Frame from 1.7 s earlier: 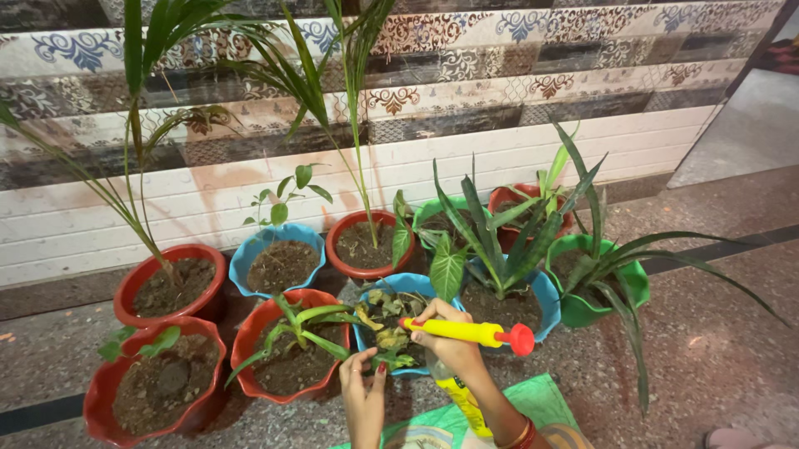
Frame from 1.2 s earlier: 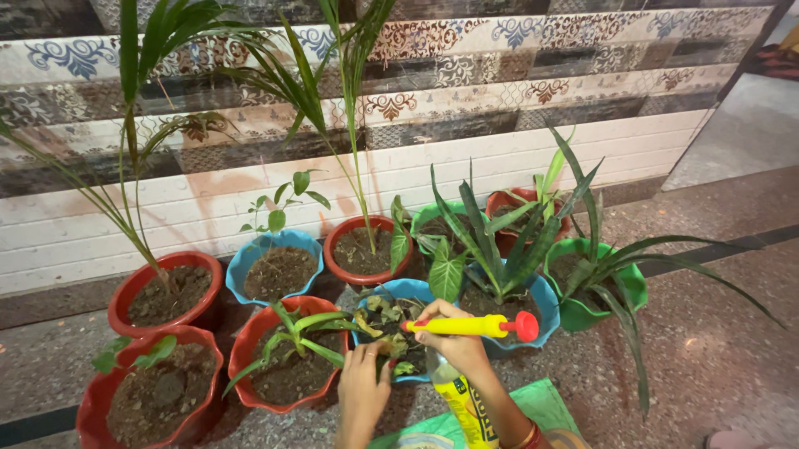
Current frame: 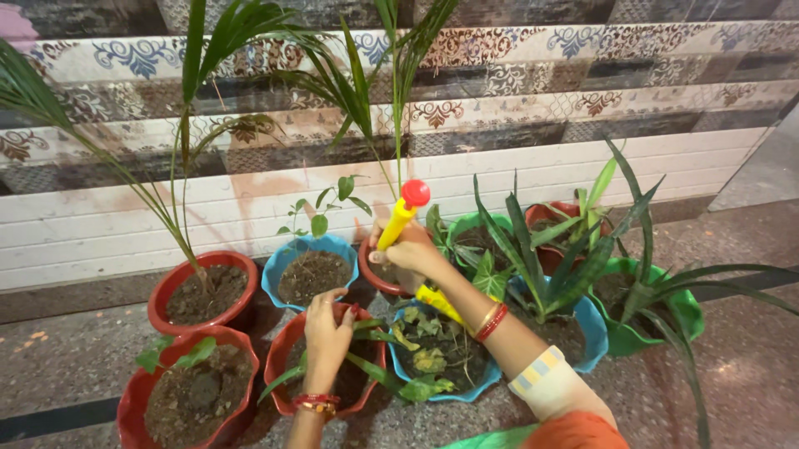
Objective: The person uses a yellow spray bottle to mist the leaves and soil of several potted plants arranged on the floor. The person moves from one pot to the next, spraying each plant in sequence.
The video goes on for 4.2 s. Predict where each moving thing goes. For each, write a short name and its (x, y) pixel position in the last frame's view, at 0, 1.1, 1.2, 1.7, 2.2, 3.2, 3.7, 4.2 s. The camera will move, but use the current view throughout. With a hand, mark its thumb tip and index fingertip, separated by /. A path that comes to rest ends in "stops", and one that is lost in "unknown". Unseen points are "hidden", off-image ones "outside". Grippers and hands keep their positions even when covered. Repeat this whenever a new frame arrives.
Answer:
yellow spray bottle with red pump: (424, 291) (368, 264) (370, 261) (381, 264) (374, 266) (427, 250) (461, 275) (464, 271)
left hand: (351, 310)/(343, 292) (310, 293)/(310, 285) (307, 296)/(311, 284) (309, 289)/(305, 275) (305, 289)/(305, 267) (358, 261)/(356, 247) (408, 266)/(402, 252) (425, 273)/(418, 253)
right hand: (373, 259)/(379, 245) (305, 291)/(306, 277) (311, 293)/(306, 281) (332, 293)/(318, 281) (323, 294)/(320, 285) (387, 206)/(392, 192) (435, 222)/(434, 220) (437, 222)/(441, 217)

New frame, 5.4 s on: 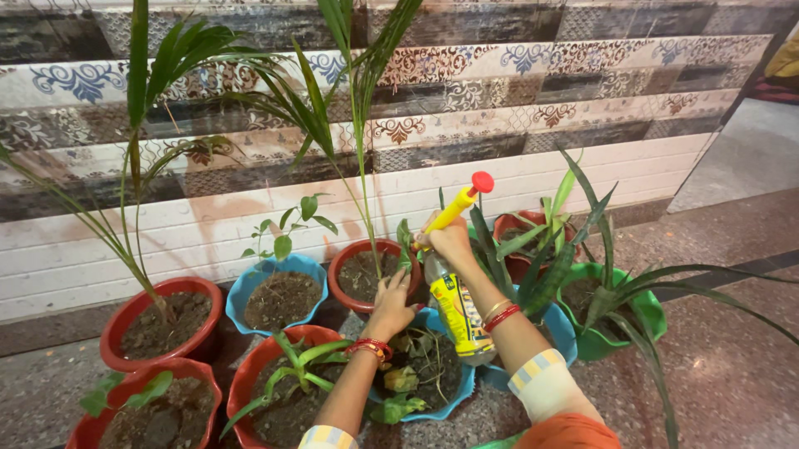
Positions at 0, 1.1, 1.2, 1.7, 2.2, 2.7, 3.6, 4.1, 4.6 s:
yellow spray bottle with red pump: (447, 287) (527, 268) (526, 268) (518, 274) (522, 272) (525, 272) (529, 272) (607, 296) (629, 347)
left hand: (419, 308)/(409, 273) (480, 256)/(463, 222) (483, 256)/(466, 227) (478, 262)/(462, 231) (484, 261)/(469, 230) (482, 275)/(499, 249) (484, 264)/(493, 242) (514, 278)/(527, 257) (573, 298)/(596, 265)
right hand: (420, 237)/(425, 232) (514, 212)/(518, 205) (507, 214)/(512, 211) (494, 225)/(495, 217) (504, 216)/(512, 211) (514, 219)/(515, 217) (513, 216)/(520, 212) (602, 231)/(611, 218) (628, 285)/(641, 277)

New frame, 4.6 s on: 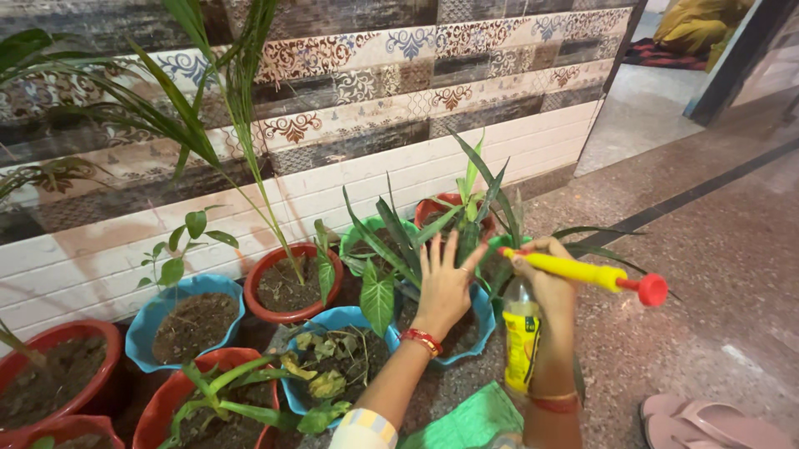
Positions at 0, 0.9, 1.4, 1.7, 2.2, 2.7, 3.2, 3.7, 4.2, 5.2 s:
yellow spray bottle with red pump: (522, 318) (509, 318) (563, 327) (552, 335) (540, 336) (527, 330) (533, 329) (530, 331) (532, 330) (545, 329)
left hand: (467, 280)/(482, 245) (459, 270)/(477, 240) (484, 299)/(495, 271) (492, 290)/(500, 273) (491, 304)/(506, 286) (483, 306)/(498, 288) (490, 308)/(501, 288) (507, 281)/(499, 251) (504, 281)/(496, 255) (505, 281)/(499, 262)
right hand: (515, 258)/(525, 249) (504, 261)/(512, 258) (570, 274)/(584, 267) (541, 284)/(548, 276) (536, 281)/(543, 276) (535, 274)/(544, 275) (540, 275)/(549, 273) (540, 275)/(550, 278) (540, 276)/(550, 277) (562, 271)/(565, 270)

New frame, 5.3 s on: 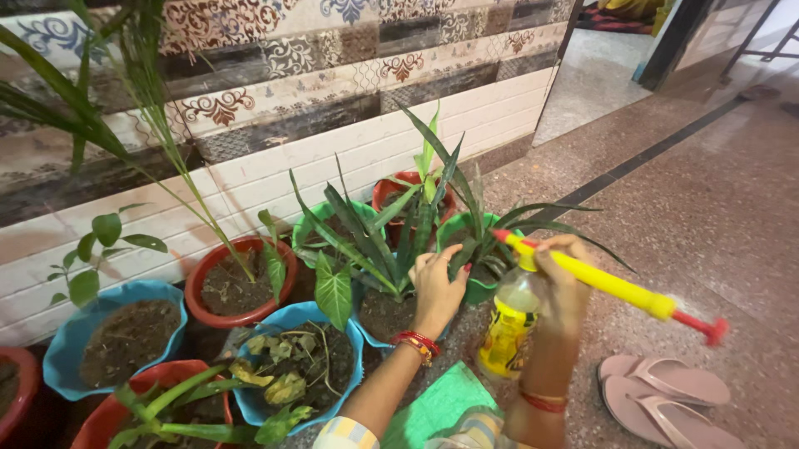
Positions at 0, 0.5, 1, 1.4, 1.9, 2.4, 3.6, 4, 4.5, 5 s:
yellow spray bottle with red pump: (516, 309) (545, 74) (487, 175) (474, 191) (486, 145) (485, 145) (499, 193) (502, 198) (477, 141) (475, 196)
left hand: (468, 270)/(460, 248) (454, 263)/(446, 236) (441, 260)/(438, 236) (403, 199)/(398, 194) (405, 175)/(410, 190) (416, 181)/(442, 200) (404, 181)/(432, 196) (405, 179)/(425, 190) stops
right hand: (539, 252)/(545, 247) outside (475, 138)/(474, 124) (455, 158)/(452, 155) (450, 163)/(450, 162) (450, 164)/(452, 164) (454, 157)/(452, 161) (446, 157)/(450, 157) (439, 163)/(442, 159) (438, 166)/(443, 160)

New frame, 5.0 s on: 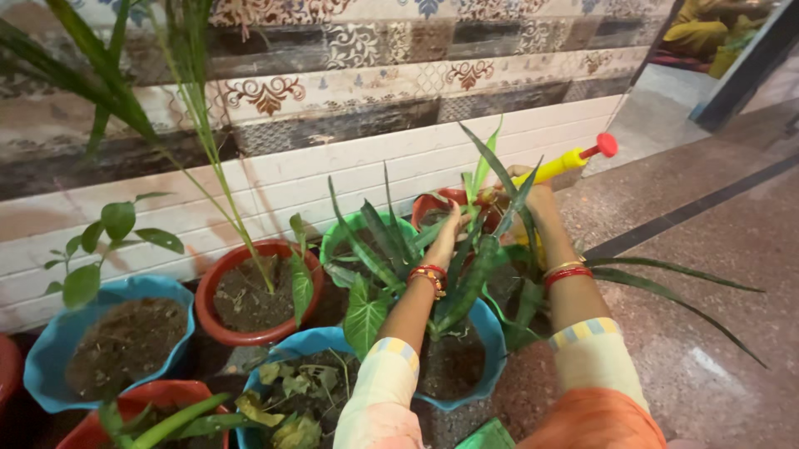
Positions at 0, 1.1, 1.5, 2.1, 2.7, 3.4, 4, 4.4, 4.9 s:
yellow spray bottle with red pump: (534, 231) (543, 223) (569, 187) (507, 307) (414, 447) outside outside outside outside
left hand: (452, 205)/(470, 215) (460, 206)/(475, 218) (439, 191)/(456, 201) (334, 257)/(368, 250) (308, 398)/(331, 391) outside outside outside outside
right hand: (496, 192)/(502, 186) (511, 182)/(516, 181) (541, 121)/(552, 109) (451, 200)/(464, 185) (394, 354)/(404, 341) (334, 441)/(344, 413) outside/(327, 425) (362, 410)/(370, 394) (373, 406)/(378, 399)

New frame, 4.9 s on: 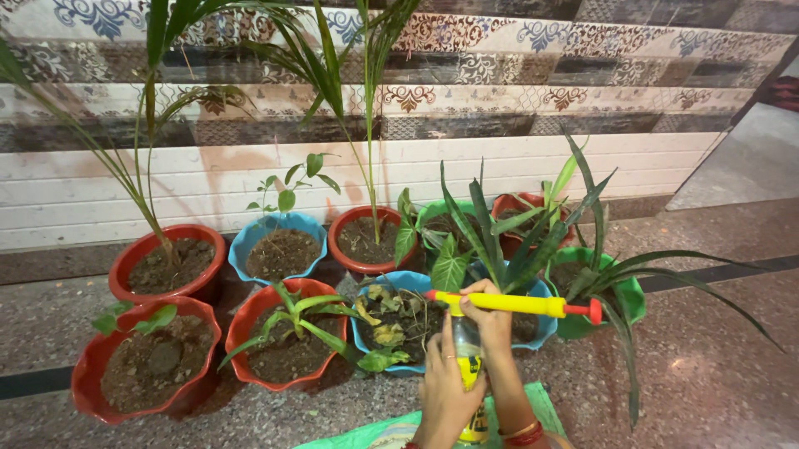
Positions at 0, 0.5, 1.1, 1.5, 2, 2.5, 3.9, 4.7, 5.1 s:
yellow spray bottle with red pump: (468, 352) (506, 339) (514, 343) (529, 333) (529, 329) (518, 341) (535, 349) (537, 339) (542, 331)
left hand: (486, 370)/(442, 314) (516, 363)/(491, 300) (530, 369)/(495, 305) (540, 346)/(518, 279) (543, 341)/(518, 270) (529, 332)/(506, 267) (554, 344)/(548, 270) (555, 333)/(538, 262) (499, 289)/(487, 267)
right hand: (461, 298)/(465, 295) (517, 284)/(526, 280) (512, 291)/(518, 284) (539, 286)/(544, 281) (524, 287)/(531, 277) (605, 299)/(611, 270) (646, 298)/(638, 274) (543, 280)/(541, 269) (564, 277)/(560, 266)

